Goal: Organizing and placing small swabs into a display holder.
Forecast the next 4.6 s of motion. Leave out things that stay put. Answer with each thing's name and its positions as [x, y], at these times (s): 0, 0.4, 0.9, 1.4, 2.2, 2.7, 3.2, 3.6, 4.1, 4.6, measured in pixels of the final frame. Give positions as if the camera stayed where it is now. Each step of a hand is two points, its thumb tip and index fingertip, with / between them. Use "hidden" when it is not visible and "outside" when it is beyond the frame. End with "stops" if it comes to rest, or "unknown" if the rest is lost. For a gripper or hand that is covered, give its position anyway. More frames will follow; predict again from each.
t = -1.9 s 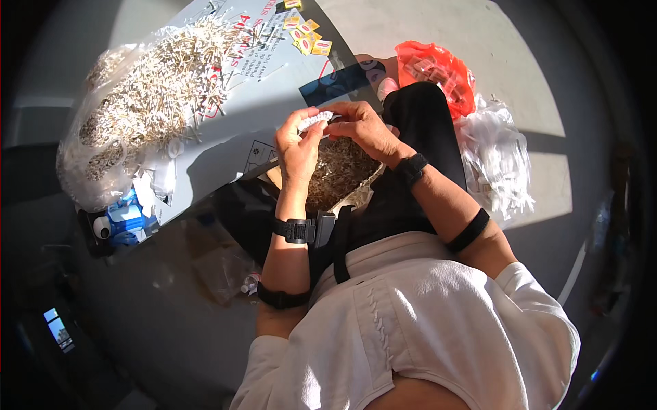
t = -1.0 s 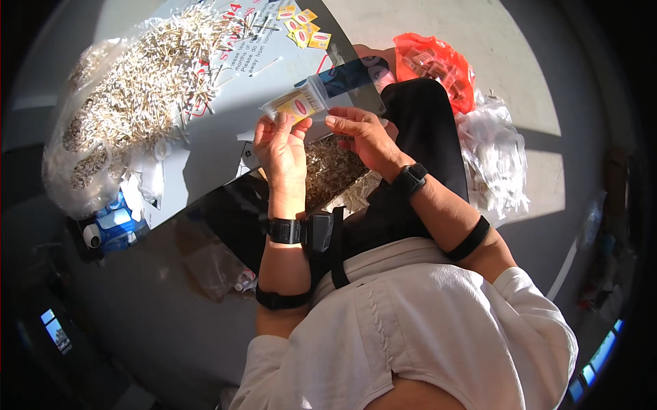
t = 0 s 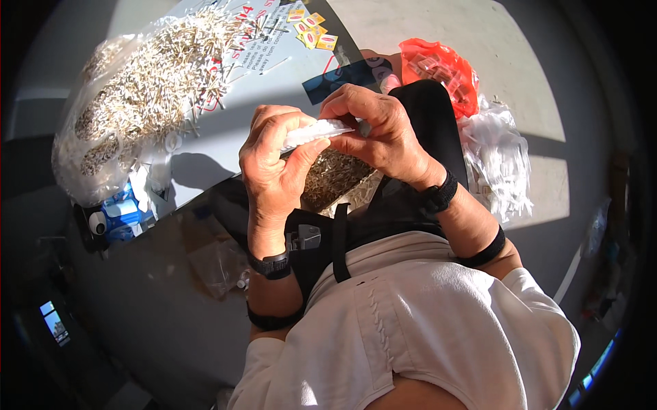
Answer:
small clear packet of cotton swabs with yellow label: [316, 132] [316, 128] [312, 127] [319, 126] [310, 124] [307, 124] [316, 124] [324, 109] [326, 117] [330, 122]
left hand: [329, 140]/[309, 123] [334, 136]/[315, 122] [319, 131]/[305, 119] [311, 133]/[303, 119] [298, 117]/[294, 106] [320, 123]/[304, 112] [334, 130]/[314, 111] [312, 114]/[301, 111] [315, 115]/[313, 111] [314, 116]/[317, 109]
right hand: [326, 145]/[325, 120] [324, 143]/[327, 121] [319, 143]/[319, 119] [325, 138]/[321, 117] [322, 127]/[319, 118] [322, 132]/[321, 114] [327, 128]/[325, 111] [327, 119]/[325, 105] [323, 112]/[324, 108] [326, 115]/[328, 113]

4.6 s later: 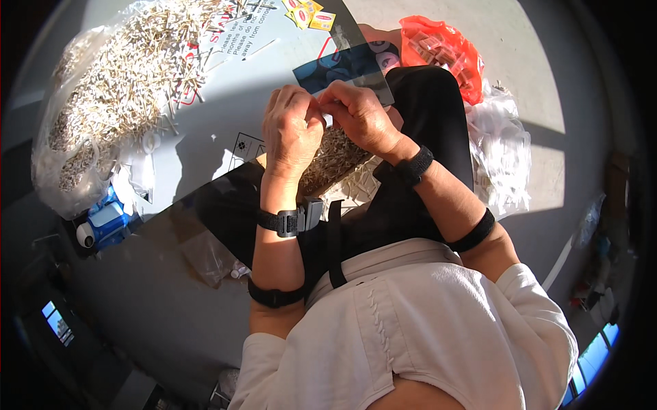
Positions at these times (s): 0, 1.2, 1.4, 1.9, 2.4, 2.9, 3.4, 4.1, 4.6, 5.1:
empty clear zip bag: hidden hidden hidden hidden hidden hidden [132, 199] [194, 153] [302, 162] [310, 121]
left hand: [309, 109]/[312, 103] [218, 148]/[216, 143] [160, 184]/[157, 180] [164, 132]/[165, 131] [134, 171]/[131, 176] [137, 171]/[132, 175] [142, 188]/[136, 193] [196, 173]/[187, 178] [271, 147]/[269, 142] [300, 134]/[298, 138]
right hand: [323, 109]/[324, 106] [445, 36]/[438, 33] [370, 51]/[363, 51] [318, 105]/[313, 105] [318, 108]/[313, 108] [321, 113]/[317, 111] [279, 127]/[278, 124] [265, 161]/[250, 111] [292, 145]/[297, 146] [325, 100]/[330, 98]

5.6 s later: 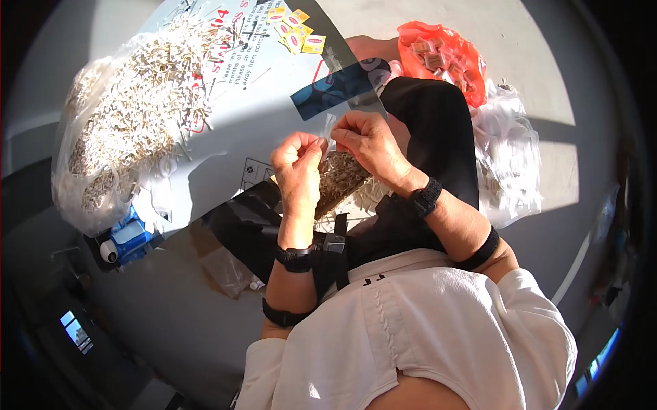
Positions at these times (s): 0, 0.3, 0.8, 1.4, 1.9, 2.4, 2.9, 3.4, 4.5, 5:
empty clear zip bag: [328, 133] [344, 133] [378, 86] [397, 56] [392, 59] [375, 69] [376, 75] [363, 72] stops
small bunch of wooden cotton swabs: hidden hidden hidden hidden hidden hidden hidden hidden [237, 92] [249, 109]
left hand: [319, 141]/[319, 147] [325, 132]/[329, 121] [357, 69]/[356, 67] [373, 52]/[371, 45] [358, 61]/[361, 54] [346, 64]/[342, 64] [315, 70]/[311, 66] [269, 104]/[266, 103] [235, 115]/[227, 101] [226, 129]/[223, 118]
right hand: [332, 133]/[333, 139] [350, 136]/[357, 135] [392, 93]/[395, 101] [394, 68]/[393, 73] [383, 77]/[382, 79] [361, 92]/[365, 100] [374, 95]/[381, 102] [294, 96]/[290, 83] [265, 96]/[261, 76] [284, 97]/[282, 95]

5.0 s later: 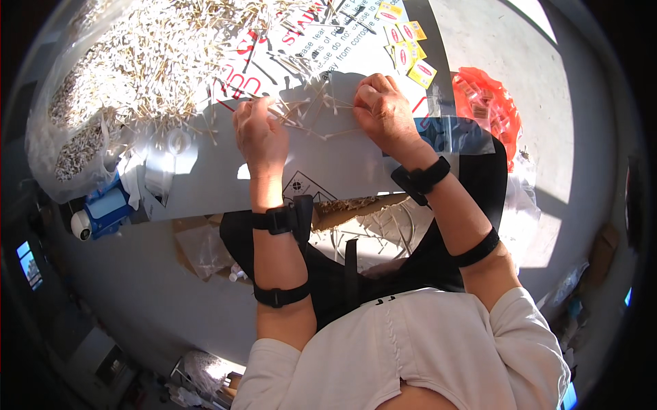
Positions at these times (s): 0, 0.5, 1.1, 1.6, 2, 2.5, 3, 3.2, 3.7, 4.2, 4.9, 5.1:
small bunch of wooden cotton swabs: [310, 105] [318, 109] [327, 116] [326, 118] [332, 115] [342, 115] [342, 122] [343, 121] [347, 125] [339, 122] [353, 132] [353, 132]
left hand: [270, 117]/[271, 102] [283, 130]/[282, 126] [291, 132]/[295, 114] [297, 147]/[302, 140] [322, 190]/[321, 185] [328, 133]/[329, 116] [354, 148]/[333, 109] [359, 152]/[337, 110] [350, 147]/[329, 108] [309, 129]/[309, 122] [305, 123]/[300, 99] [329, 134]/[329, 109]
right hand: [359, 110]/[357, 106] [364, 108]/[363, 105] [350, 119]/[353, 104] [346, 106]/[343, 99] [347, 100]/[347, 96] [343, 93]/[345, 91] [354, 97]/[363, 95] [359, 103]/[367, 103] [383, 179]/[385, 163] [363, 141]/[361, 132] [381, 119]/[380, 97] [375, 123]/[371, 102]

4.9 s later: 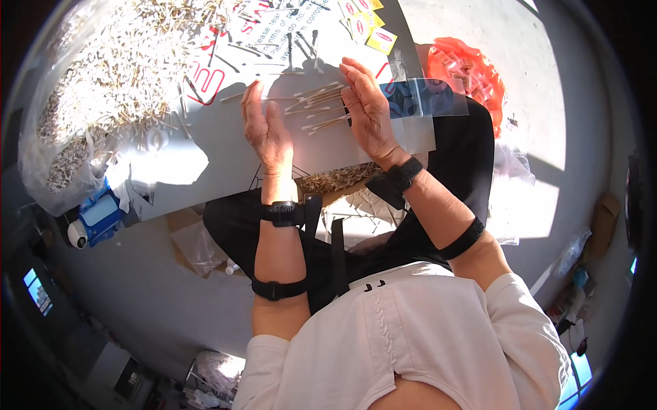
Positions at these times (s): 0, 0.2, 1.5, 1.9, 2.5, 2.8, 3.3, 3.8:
small bunch of wooden cotton swabs: [319, 107] [319, 107] [328, 107] [329, 108] [328, 111] [329, 110] [332, 107] [336, 106]
left hand: [272, 104]/[265, 82] [297, 112]/[294, 88] [346, 123]/[320, 85] [307, 104]/[300, 93] [307, 75]/[310, 74] [298, 103]/[281, 76] [319, 94]/[290, 64] [358, 125]/[319, 83]
right hand: [345, 90]/[341, 68] [340, 95]/[333, 75] [332, 79]/[331, 77] [350, 90]/[345, 76] [363, 97]/[361, 86] [364, 79]/[359, 60] [375, 70]/[366, 54] [370, 83]/[367, 76]

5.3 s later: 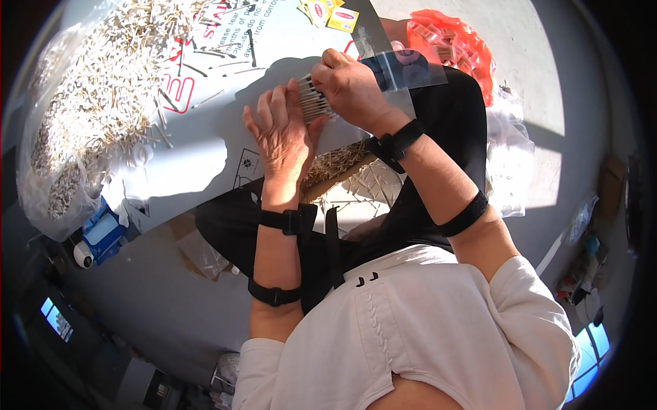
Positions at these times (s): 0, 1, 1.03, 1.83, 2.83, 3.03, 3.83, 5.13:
small bunch of wooden cotton swabs: [308, 98] [305, 110] [303, 109] [300, 102] [307, 97] [306, 98] [316, 91] [322, 89]
left hand: [324, 116]/[293, 82] [278, 87]/[276, 82] [277, 85]/[275, 81] [263, 102]/[246, 82] [311, 105]/[278, 72] [278, 89]/[254, 70] [349, 126]/[312, 81] [344, 124]/[314, 76]
right hand: [321, 83]/[321, 79] [335, 125]/[334, 115] [334, 123]/[332, 114] [307, 64]/[303, 61] [343, 68]/[332, 52] [330, 64]/[320, 49] [351, 78]/[343, 62] [352, 101]/[350, 98]

